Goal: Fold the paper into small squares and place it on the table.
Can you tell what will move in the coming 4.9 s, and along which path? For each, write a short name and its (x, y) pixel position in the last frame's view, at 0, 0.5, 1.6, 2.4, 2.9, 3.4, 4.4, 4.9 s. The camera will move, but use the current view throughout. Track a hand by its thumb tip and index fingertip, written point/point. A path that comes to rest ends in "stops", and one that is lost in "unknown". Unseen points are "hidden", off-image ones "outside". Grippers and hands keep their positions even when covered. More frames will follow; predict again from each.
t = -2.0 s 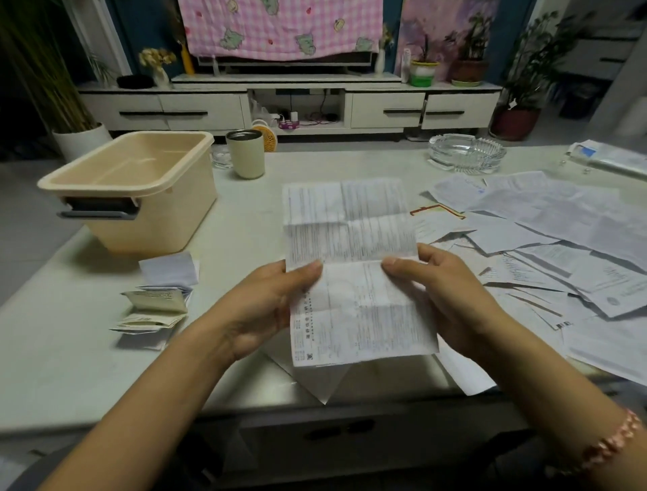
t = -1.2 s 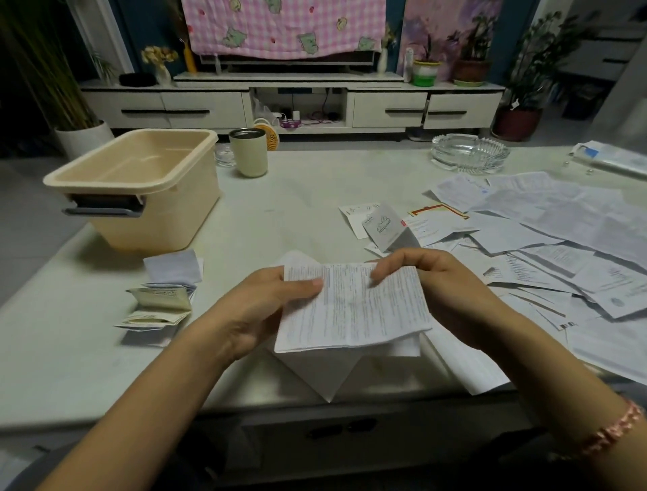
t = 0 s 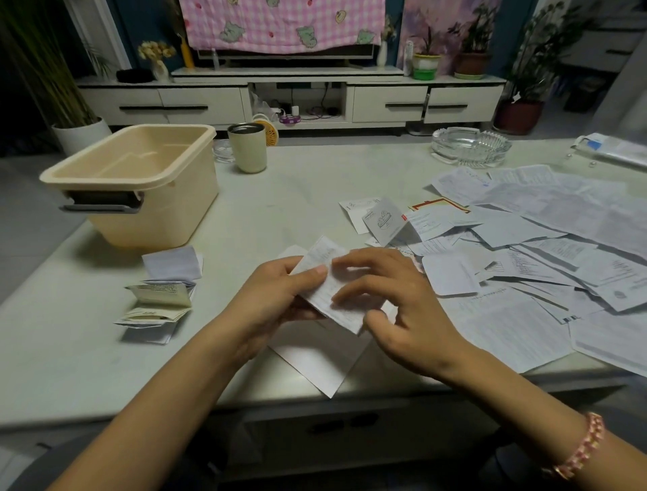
large white printed leaflet: (334, 283) (342, 321) (343, 332) (359, 289) (343, 279) (312, 275) (224, 246) (235, 237)
left hand: (328, 270)/(339, 272) (338, 262)/(337, 286) (341, 261)/(341, 273) (354, 284)/(363, 295) (331, 240)/(345, 278) (290, 234)/(306, 269) (155, 277)/(172, 279) (246, 269)/(260, 262)
right hand: (364, 304)/(337, 302) (342, 294)/(354, 302) (348, 306)/(362, 308) (386, 277)/(372, 278) (330, 260)/(342, 277) (324, 239)/(329, 278) (235, 233)/(242, 265) (259, 210)/(270, 219)

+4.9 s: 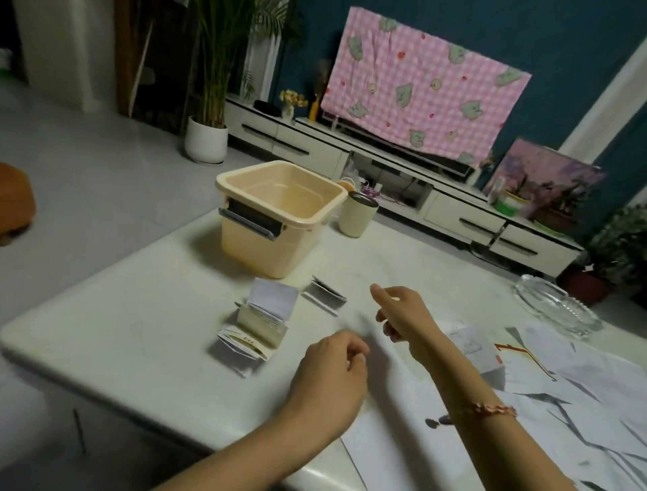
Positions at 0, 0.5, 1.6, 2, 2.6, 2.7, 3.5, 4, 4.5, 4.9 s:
yellow leaflet with red border and white back: hidden (393, 376) (437, 382) (434, 394) (386, 371) (388, 349) (363, 292) stops
white leaflet with red stripe: (399, 430) (399, 430) (399, 430) (399, 430) (399, 430) (399, 430) (399, 430) (425, 462) (444, 390) (458, 423)
left hand: (354, 343)/(369, 343) (356, 346)/(374, 344) (414, 372)/(427, 368) (414, 350)/(428, 364) (371, 345)/(381, 344) (352, 340)/(361, 331) (423, 453)/(388, 360) (422, 431)/(391, 396) (415, 369)/(420, 370) (396, 337)/(419, 380)
right hand: (371, 284)/(373, 296) (378, 420)/(395, 373) (454, 406)/(453, 375) (457, 401)/(461, 404) (407, 376)/(402, 359) (408, 360)/(405, 344) (427, 329)/(417, 320) (446, 405)/(443, 380) (449, 380)/(428, 364) (445, 394)/(444, 389)

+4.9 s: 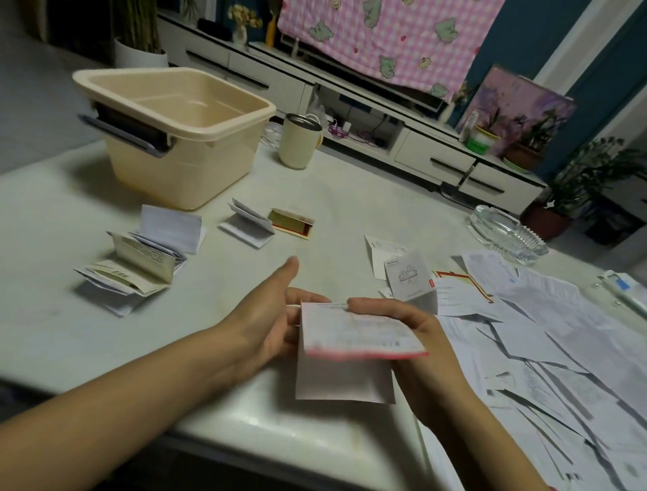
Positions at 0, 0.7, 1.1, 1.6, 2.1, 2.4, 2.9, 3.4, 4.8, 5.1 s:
white leaflet with red stripe: (352, 346) (344, 336) (334, 322) (339, 328) (358, 331) (354, 326) (332, 317) (316, 307) (237, 246) (237, 246)
left hand: (306, 263)/(332, 308) (331, 314)/(332, 299) (345, 298)/(350, 284) (332, 291)/(337, 284) (317, 309)/(340, 311) (349, 314)/(353, 330) (331, 317)/(334, 314) (308, 272)/(306, 303) (304, 296)/(322, 280) (303, 300)/(325, 291)
right hand: (357, 319)/(350, 314) (366, 311)/(370, 282) (335, 323)/(332, 303) (345, 320)/(333, 327) (369, 329)/(364, 315) (367, 326)/(362, 318) (337, 312)/(341, 320) (327, 290)/(315, 303) (439, 274)/(435, 267) (429, 311)/(419, 289)

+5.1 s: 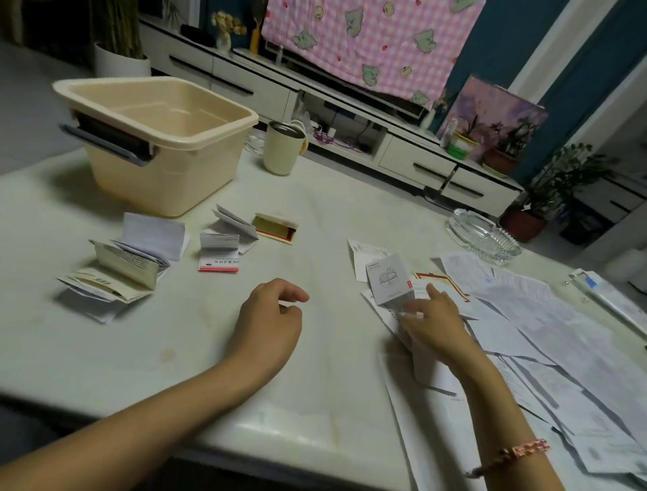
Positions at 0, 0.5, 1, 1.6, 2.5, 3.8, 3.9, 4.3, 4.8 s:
white earbud manual with red logo: (390, 279) (416, 246) (347, 286) (334, 297) (325, 319) (310, 304) (308, 294) (286, 197) (275, 230)
left hand: (286, 303)/(307, 294) (327, 289)/(337, 290) (313, 259)/(359, 277) (333, 294)/(348, 288) (316, 316)/(337, 300) (301, 278)/(321, 275) (300, 272)/(318, 272) (283, 287)/(293, 287) (287, 285)/(298, 282)
right hand: (408, 310)/(398, 290) (424, 272)/(434, 226) (343, 321)/(358, 327) (339, 322)/(357, 311) (345, 317)/(340, 290) (324, 325)/(328, 330) (330, 313)/(329, 326) (305, 219)/(303, 223) (346, 246)/(343, 249)

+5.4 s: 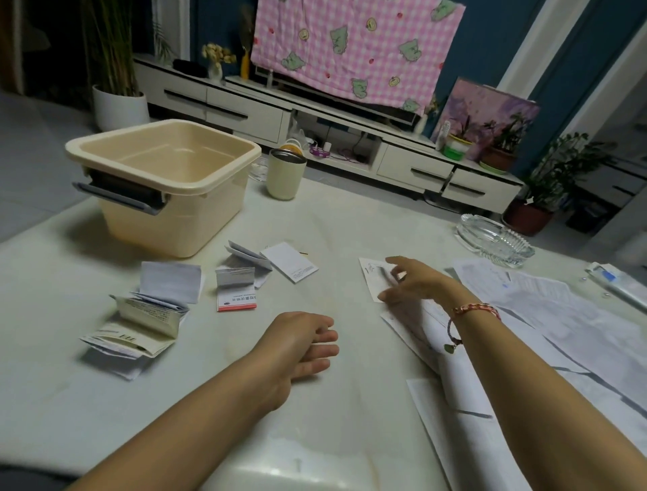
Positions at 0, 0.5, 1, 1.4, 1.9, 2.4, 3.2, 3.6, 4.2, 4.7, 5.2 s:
small white leaflet with black icons: (378, 277) (363, 271) (341, 316) (321, 323) (290, 261) (300, 269) stops
white card with rounded corners: (465, 390) (465, 390) (465, 390) (465, 390) (465, 390) (465, 390) (465, 390) (408, 359) (311, 253) (291, 255) (291, 255)
left hand: (322, 326)/(334, 324) (333, 290)/(321, 300) (335, 308)/(345, 300) (299, 286)/(297, 290) (293, 296)/(297, 283) (311, 322)/(325, 310) (353, 360)/(369, 354) (393, 360)/(388, 360) (302, 293)/(316, 283) (312, 305)/(327, 298) (328, 341)/(350, 338)
right hand: (378, 297)/(386, 262) (380, 264)/(383, 245) (339, 323)/(340, 304) (336, 316)/(339, 326) (313, 267)/(323, 260) (417, 301)/(419, 288) (465, 363)/(456, 342) (427, 356)/(428, 342) (328, 264)/(333, 257) (335, 252)/(337, 253) (435, 365)/(444, 321)

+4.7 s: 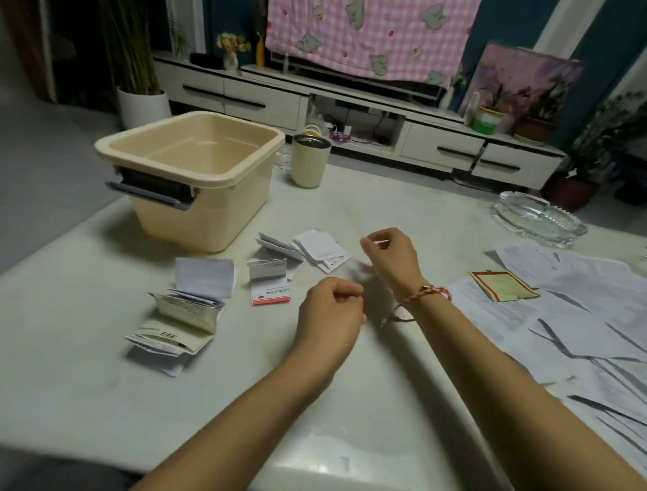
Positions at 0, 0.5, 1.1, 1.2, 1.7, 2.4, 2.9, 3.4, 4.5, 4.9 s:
small white sheet with dense text: (480, 309) (480, 309) (469, 312) (474, 308) (466, 288) (401, 323) (432, 347) (432, 376) (443, 374) (427, 363)
left hand: (349, 296)/(365, 289) (368, 334)/(392, 331) (383, 338)/(403, 338) (394, 331)/(410, 332) (416, 311)/(403, 311) (394, 317)/(413, 310) (399, 338)/(425, 330) (416, 356)/(426, 358) (409, 355)/(420, 384) (410, 340)/(429, 374)
right hand: (368, 239)/(371, 240) (485, 357)/(492, 310) (481, 337)/(483, 343) (485, 329)/(486, 339) (498, 284)/(488, 299) (455, 320)/(457, 307) (445, 347)/(439, 339) (462, 334)/(439, 333) (449, 312)/(449, 337) (422, 342)/(422, 340)

